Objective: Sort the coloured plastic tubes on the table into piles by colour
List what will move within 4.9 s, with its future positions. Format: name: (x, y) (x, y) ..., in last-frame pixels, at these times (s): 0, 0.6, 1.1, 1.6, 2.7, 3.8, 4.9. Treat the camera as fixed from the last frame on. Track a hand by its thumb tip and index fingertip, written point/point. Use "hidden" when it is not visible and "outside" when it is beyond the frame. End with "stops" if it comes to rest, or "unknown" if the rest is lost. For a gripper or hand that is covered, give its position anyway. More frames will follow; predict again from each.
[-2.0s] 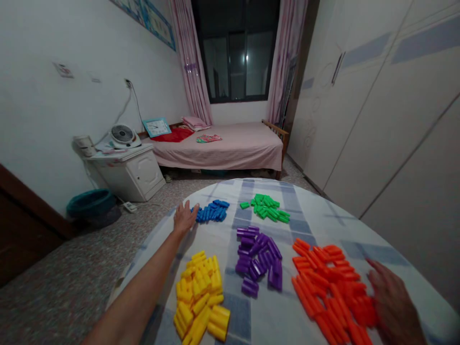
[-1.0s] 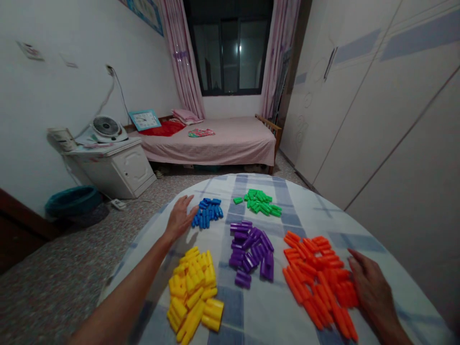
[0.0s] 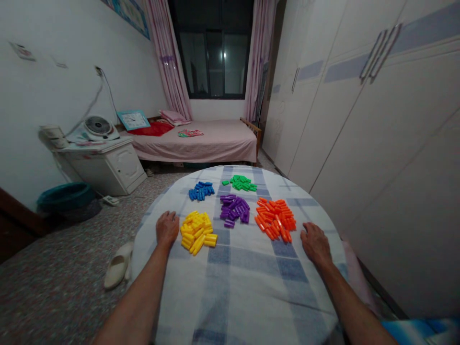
bunch of yellow plastic tubes: (197, 232) (197, 232) (197, 232) (197, 232) (197, 232) (216, 227) (222, 241)
bunch of orange plastic tubes: (275, 218) (275, 218) (275, 218) (275, 218) (275, 218) (260, 218) (247, 231)
bunch of purple plastic tubes: (234, 209) (234, 209) (234, 209) (234, 209) (234, 209) (236, 209) (235, 199)
left hand: (177, 216)/(176, 213) (177, 217)/(175, 213) (177, 217)/(175, 213) (177, 217)/(175, 213) (177, 217)/(176, 213) (212, 211)/(208, 206) (192, 193)/(194, 189)
right hand: (305, 231)/(304, 225) (304, 230)/(304, 224) (304, 230)/(303, 225) (304, 230)/(303, 225) (305, 230)/(304, 225) (268, 214)/(267, 208) (274, 196)/(271, 192)

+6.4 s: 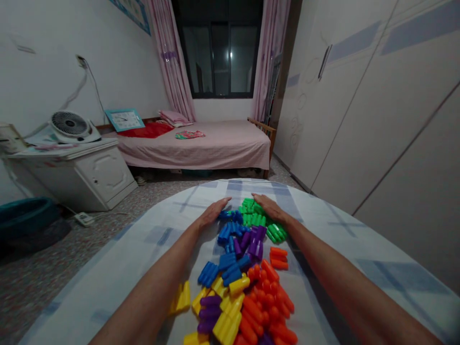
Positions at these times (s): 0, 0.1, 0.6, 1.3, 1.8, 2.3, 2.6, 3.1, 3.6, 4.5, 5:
bunch of blue plastic tubes: (229, 240) (231, 237) (226, 248) (210, 279) (210, 279) (218, 291) hidden hidden hidden hidden (230, 270)
bunch of yellow plastic tubes: (219, 307) (219, 307) (219, 331) (223, 331) (219, 332) outside outside outside outside (221, 293) (234, 337)
bunch of orange plastic tubes: (264, 302) (264, 302) (271, 333) outside (281, 344) outside outside outside outside (259, 323) (264, 290)
bunch of green plastic tubes: (256, 216) (256, 218) (244, 270) (276, 335) (276, 335) outside hidden hidden hidden hidden hidden
left hand: (227, 206)/(233, 200) (235, 203)/(242, 201) (246, 242)/(260, 241) outside (174, 313)/(185, 279) (227, 285)/(229, 272) outside outside/(188, 312) (217, 307)/(226, 283) outside (231, 238)/(228, 223)
right hand: (255, 197)/(250, 198) (250, 199)/(245, 203) (252, 268)/(238, 253) outside (316, 332)/(308, 285) (265, 282)/(254, 278) outside outside outside/(257, 300) outside (259, 246)/(254, 230)

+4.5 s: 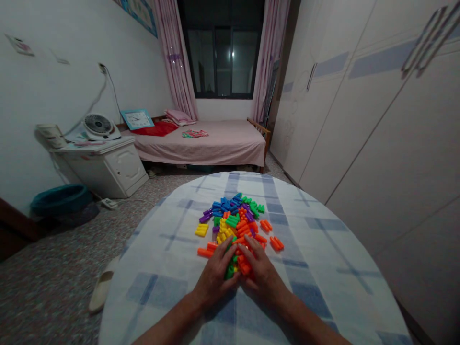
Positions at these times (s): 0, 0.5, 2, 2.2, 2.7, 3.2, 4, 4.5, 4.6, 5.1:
bunch of blue plastic tubes: (225, 207) (233, 195) (220, 205) (220, 205) (220, 205) (220, 205) (227, 190) (229, 189) (230, 193) (230, 193)
bunch of yellow plastic tubes: (225, 233) (232, 246) (237, 250) (236, 250) (240, 272) (234, 258) (224, 245) (224, 248) (226, 253) (229, 258)
bunch of orange plastic tubes: (246, 244) (249, 228) (263, 241) (260, 240) (247, 235) (245, 233) (248, 239) (243, 225) stops
left hand: (238, 271)/(238, 244) (232, 199)/(230, 193) (203, 235)/(205, 226) (213, 240)/(211, 228) (235, 210)/(236, 204) (231, 289)/(241, 280) (226, 196)/(225, 191) (224, 203)/(226, 200) (229, 208)/(232, 204) (219, 245)/(212, 228)
right hand: (242, 274)/(239, 245) (247, 203)/(245, 197) (282, 224)/(277, 219) (273, 232)/(273, 224) (254, 210)/(252, 203) (254, 201)/(251, 198) (267, 241)/(269, 221) (255, 251)/(259, 226) (255, 243)/(258, 223) (268, 232)/(269, 222)

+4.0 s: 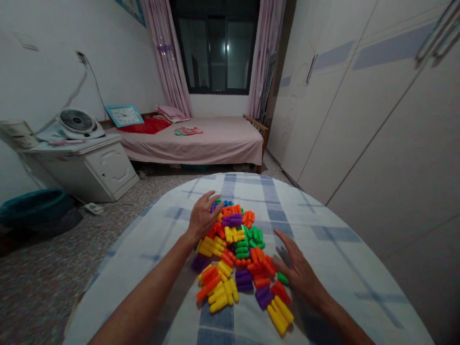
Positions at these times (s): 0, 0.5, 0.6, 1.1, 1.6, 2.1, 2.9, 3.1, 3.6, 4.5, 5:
bunch of blue plastic tubes: (221, 205) (223, 205) (224, 215) (224, 215) (225, 214) (224, 219) (223, 225) stops
bunch of yellow plastic tubes: (219, 268) (220, 269) (221, 276) (225, 280) (220, 275) stops
bunch of orange plastic tubes: (248, 259) (242, 240) (241, 241) (239, 245) (243, 253) stops
left hand: (221, 206)/(220, 199) (219, 213)/(222, 209) (225, 219)/(229, 214) (212, 269)/(205, 246) (222, 197)/(223, 195) (247, 215)/(246, 213) (205, 224)/(206, 220) (183, 214)/(192, 213) (194, 212)/(200, 212) stops
right hand: (272, 262)/(273, 236) (257, 274)/(260, 242) (256, 263)/(260, 237) (272, 251)/(272, 236) (287, 246)/(284, 235) (285, 246)/(283, 237) (286, 246)/(283, 236) (287, 246)/(284, 236) (281, 246)/(286, 233) (284, 235)/(281, 230) (262, 214)/(259, 215)

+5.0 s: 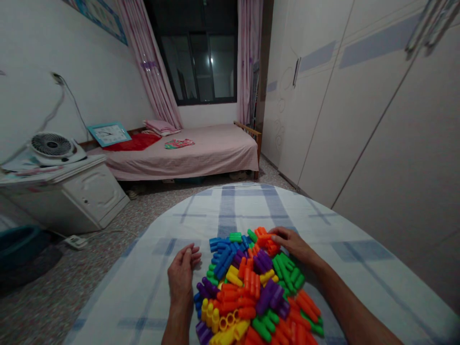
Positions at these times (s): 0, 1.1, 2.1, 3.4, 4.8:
small bunch of orange tubes: (264, 240) (270, 225) (267, 217) (265, 208) (254, 209)
orange plastic tube piece: hidden hidden (252, 251) (252, 251) (267, 234)
right hand: (272, 237)/(267, 237) (273, 232)/(268, 234) (247, 228)/(241, 224) (275, 212)/(277, 201) (265, 236)/(261, 235)

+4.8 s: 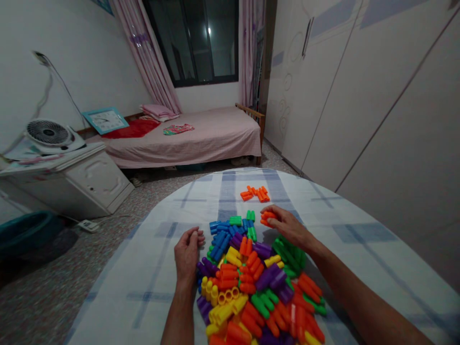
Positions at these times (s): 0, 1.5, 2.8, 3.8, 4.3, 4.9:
orange plastic tube piece: (267, 218) (267, 206) hidden hidden hidden hidden
orange plastic tube piece: (246, 247) (280, 213) (252, 204) hidden hidden hidden
right hand: (266, 220)/(262, 219) (279, 215)/(282, 208) (270, 212)/(265, 205) (252, 206)/(253, 188) (251, 199)/(251, 196) (288, 223)/(289, 226)

